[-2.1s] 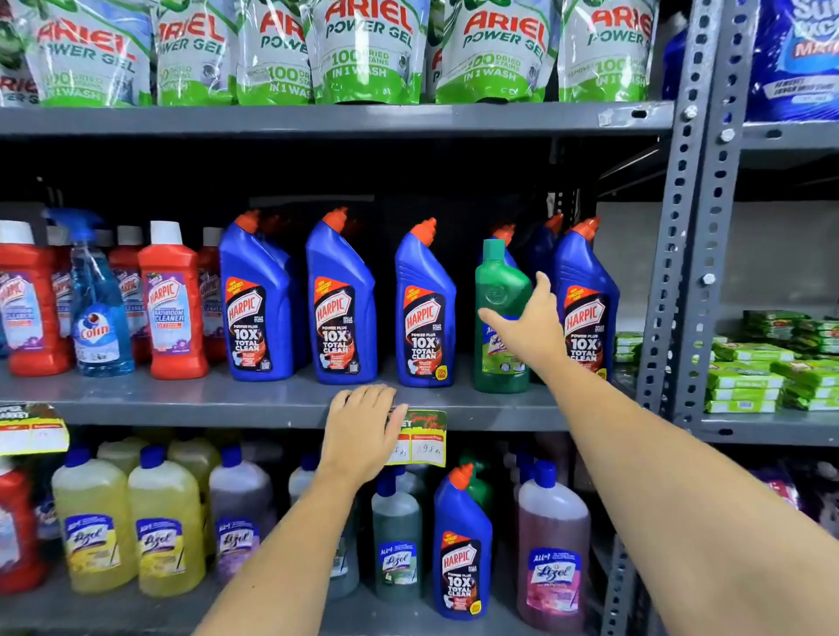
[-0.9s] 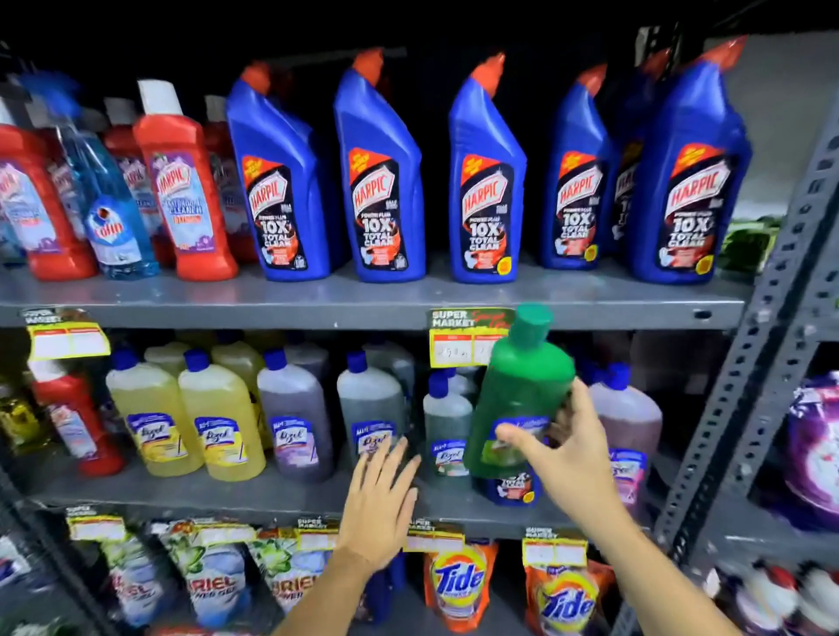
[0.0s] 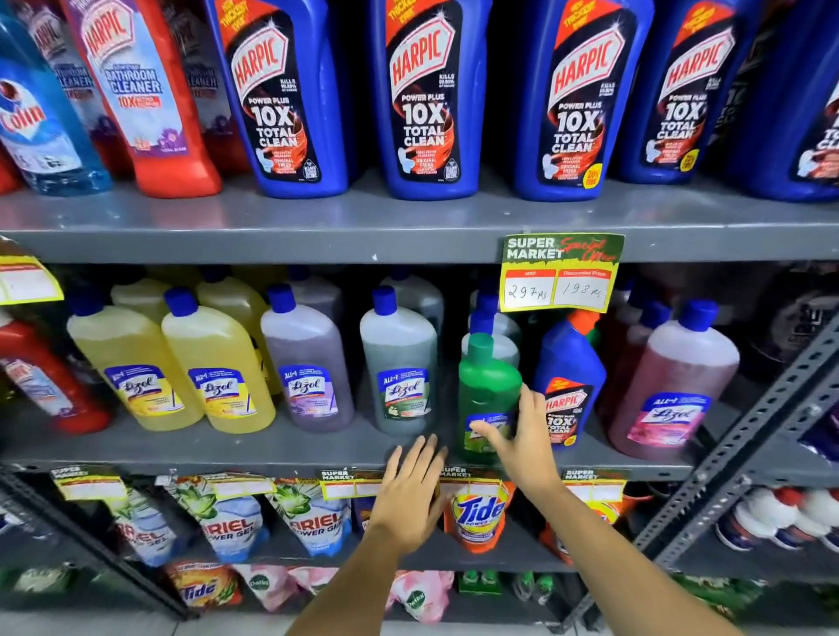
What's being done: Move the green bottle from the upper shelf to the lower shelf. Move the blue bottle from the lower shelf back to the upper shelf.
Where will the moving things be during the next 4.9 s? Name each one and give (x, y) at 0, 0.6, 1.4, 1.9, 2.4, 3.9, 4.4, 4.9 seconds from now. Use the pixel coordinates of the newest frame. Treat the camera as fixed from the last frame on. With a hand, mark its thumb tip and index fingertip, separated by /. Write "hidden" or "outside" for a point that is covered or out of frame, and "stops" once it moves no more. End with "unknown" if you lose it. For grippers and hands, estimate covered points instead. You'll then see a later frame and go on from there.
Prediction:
blue Harpic toilet cleaner bottle: (569, 380) (569, 380) (640, 405) outside (735, 49) (710, 54) (712, 82) (712, 82)
left hand: (448, 495)/(439, 459) (452, 489)/(441, 445) (478, 462)/(479, 413) (539, 210)/(515, 222) (525, 219)/(513, 217) (523, 218)/(516, 210) (494, 274)/(485, 216) (452, 481)/(439, 453)
right hand: (470, 424)/(502, 389) (545, 413)/(608, 397) (571, 440)/(641, 420) (739, 100)/outside (660, 117)/(787, 79) (639, 151)/(769, 75) (734, 195)/(793, 153) (492, 427)/(535, 384)

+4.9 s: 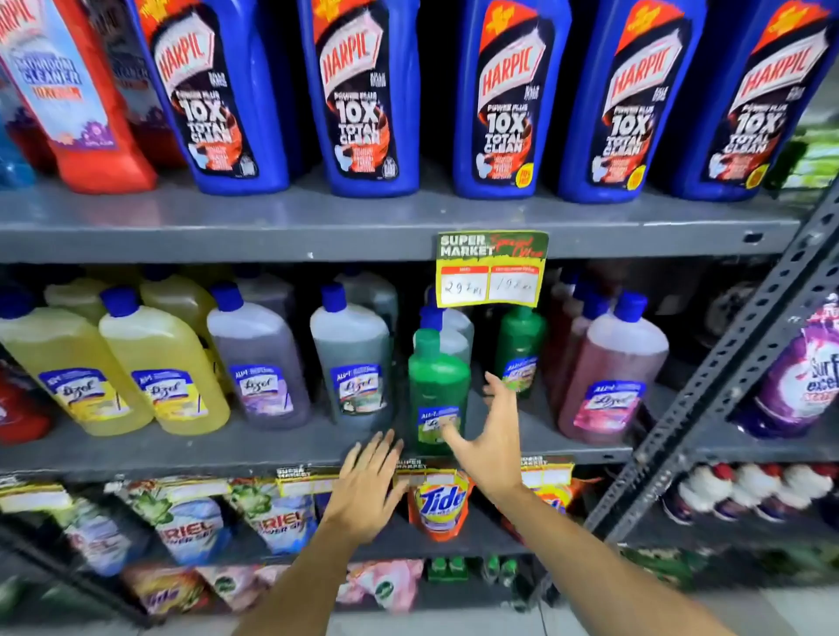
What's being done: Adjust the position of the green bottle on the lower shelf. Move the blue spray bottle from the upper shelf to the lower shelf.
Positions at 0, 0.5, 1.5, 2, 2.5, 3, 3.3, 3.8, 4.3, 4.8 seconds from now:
green Lizol bottle: (438, 392) (441, 391) (529, 380) (526, 376) (520, 374) hidden hidden hidden hidden hidden
blue Colin spray bottle: (8, 164) (8, 164) (8, 164) (8, 164) (8, 164) (8, 164) (8, 164) (8, 164) (8, 164) outside
left hand: (406, 475)/(396, 448) (385, 504)/(396, 449) (408, 477)/(397, 450) (408, 480)/(396, 449) (390, 436)/(384, 393) (138, 219)/(96, 146) (90, 202)/(51, 135) outside outside outside
right hand: (441, 420)/(483, 377) (407, 426)/(463, 390) (493, 416)/(541, 383) (489, 414)/(539, 381) (487, 375)/(503, 342) (232, 128)/(241, 45) (157, 111)/(160, 21) outside outside outside

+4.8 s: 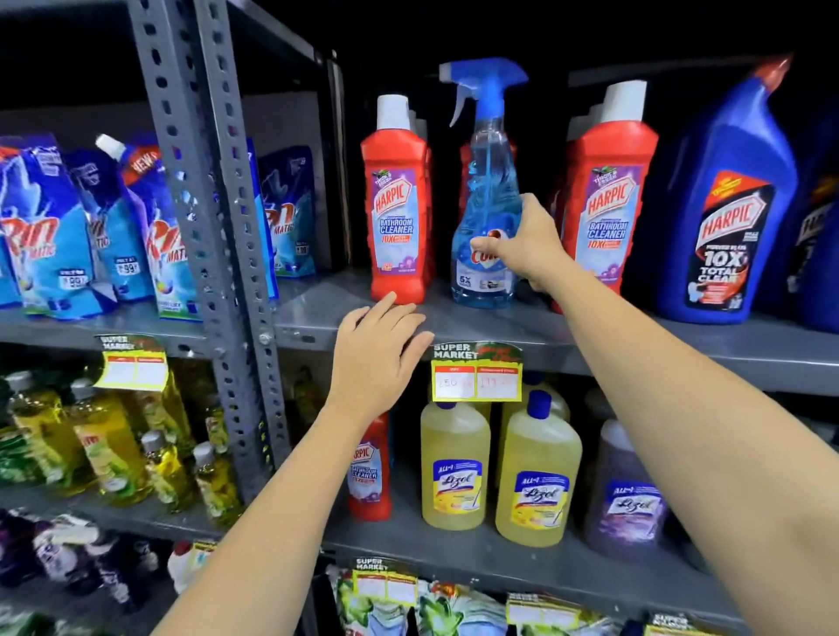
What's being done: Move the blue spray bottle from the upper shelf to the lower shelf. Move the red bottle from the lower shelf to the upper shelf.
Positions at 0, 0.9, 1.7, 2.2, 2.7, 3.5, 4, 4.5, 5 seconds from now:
blue Colin spray bottle: (486, 199) (465, 457) (457, 480) (448, 484) stops
red Harpic bathroom cleaner bottle: (368, 466) (368, 466) (368, 466) (368, 466) (362, 456) (489, 194) (482, 213) (490, 211) (490, 209)
left hand: (423, 329)/(418, 319) (401, 542)/(394, 541) (403, 566)/(399, 536) (404, 571)/(397, 551) (403, 576)/(395, 534) (392, 349)/(390, 304) (407, 344)/(399, 324) stops
right hand: (471, 245)/(502, 212) (456, 511)/(473, 458) (448, 519)/(489, 471) (361, 491)/(393, 439) (363, 476)/(380, 458) (481, 234)/(488, 216) (478, 242)/(495, 228) (472, 284)/(493, 251) (476, 282)/(489, 250)

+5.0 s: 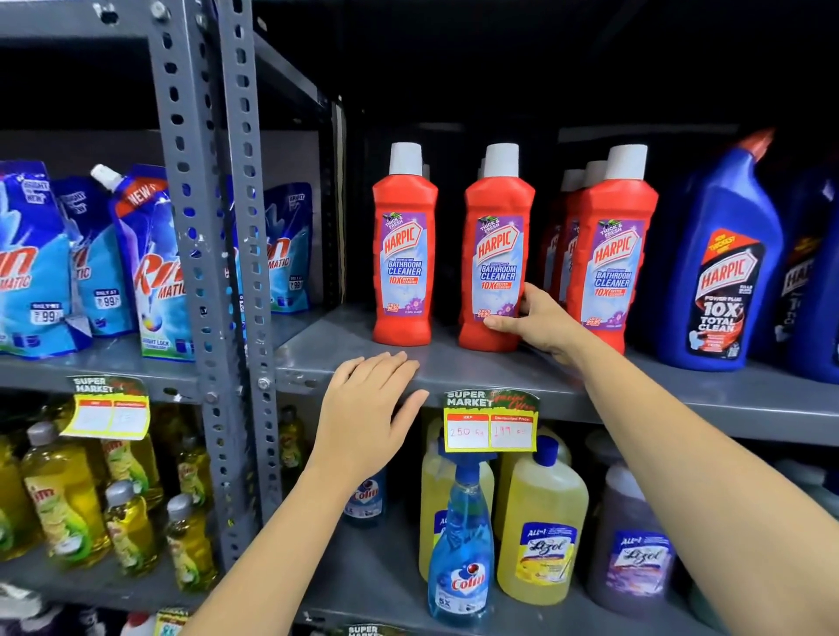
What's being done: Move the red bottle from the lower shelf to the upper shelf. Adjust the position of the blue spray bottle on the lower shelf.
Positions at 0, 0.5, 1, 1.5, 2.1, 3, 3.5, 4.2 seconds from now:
blue Colin spray bottle: (463, 543) (463, 543) (463, 543) (463, 543) (445, 533) (359, 487) stops
red Harpic bathroom cleaner bottle: (496, 253) (493, 254) (490, 279) stops
left hand: (418, 387)/(408, 365) (418, 387)/(409, 364) (415, 401)/(406, 356) (378, 593)/(366, 568) outside/(365, 596) outside/(359, 597) stops
right hand: (483, 325)/(494, 293) (483, 326)/(496, 291) (525, 277)/(564, 242) (483, 507)/(497, 482) (437, 572)/(461, 541) (352, 532)/(378, 507) (345, 531)/(372, 505) (344, 531)/(373, 505)

